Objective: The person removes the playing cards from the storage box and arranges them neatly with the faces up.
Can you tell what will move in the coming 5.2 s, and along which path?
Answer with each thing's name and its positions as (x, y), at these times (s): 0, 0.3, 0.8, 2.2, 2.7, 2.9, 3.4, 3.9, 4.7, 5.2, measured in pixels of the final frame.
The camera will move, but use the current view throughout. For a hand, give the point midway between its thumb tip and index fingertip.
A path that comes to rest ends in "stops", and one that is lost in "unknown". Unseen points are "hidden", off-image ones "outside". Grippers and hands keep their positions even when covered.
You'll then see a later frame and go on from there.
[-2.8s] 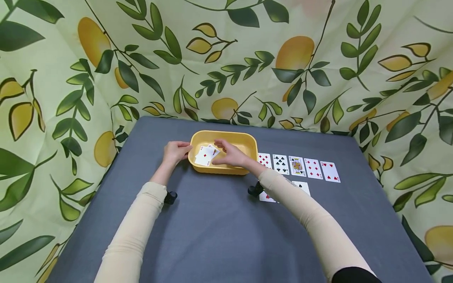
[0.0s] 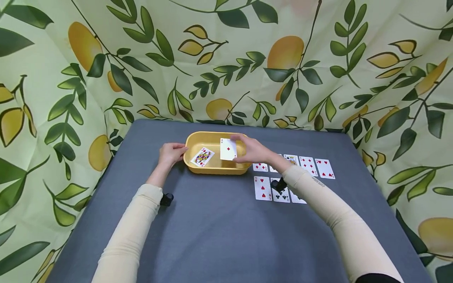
ace of diamonds playing card: (229, 149) (248, 154) (277, 168) (318, 189) (317, 189) stops
right hand: (233, 149) (253, 153) (282, 169) (323, 191) (322, 192) (322, 191) (317, 180) (310, 162) (278, 144) (247, 141)

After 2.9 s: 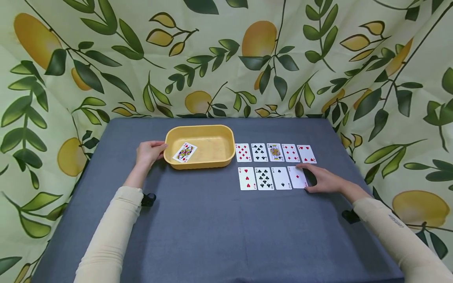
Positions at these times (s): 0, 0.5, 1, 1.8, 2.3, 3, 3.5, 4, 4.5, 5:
right hand: (303, 177) (298, 167) (290, 150) (257, 135) (227, 134) (200, 141) (191, 144) (185, 150) (181, 152) (181, 153)

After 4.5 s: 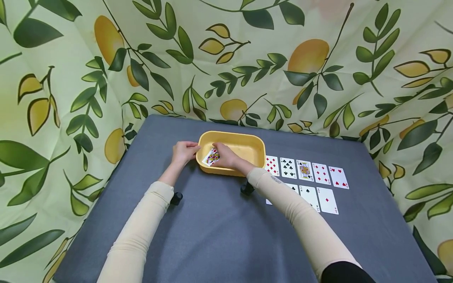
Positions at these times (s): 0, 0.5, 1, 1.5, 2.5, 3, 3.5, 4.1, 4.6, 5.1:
queen of hearts playing card: (212, 157) (212, 158) (211, 157) (211, 158) (209, 157) (224, 153) (254, 155) (299, 172) (325, 186) (348, 197)
right hand: (213, 155) (212, 156) (210, 156) (213, 156) (209, 156) (223, 152) (256, 155) (297, 172) (326, 188) (351, 201)

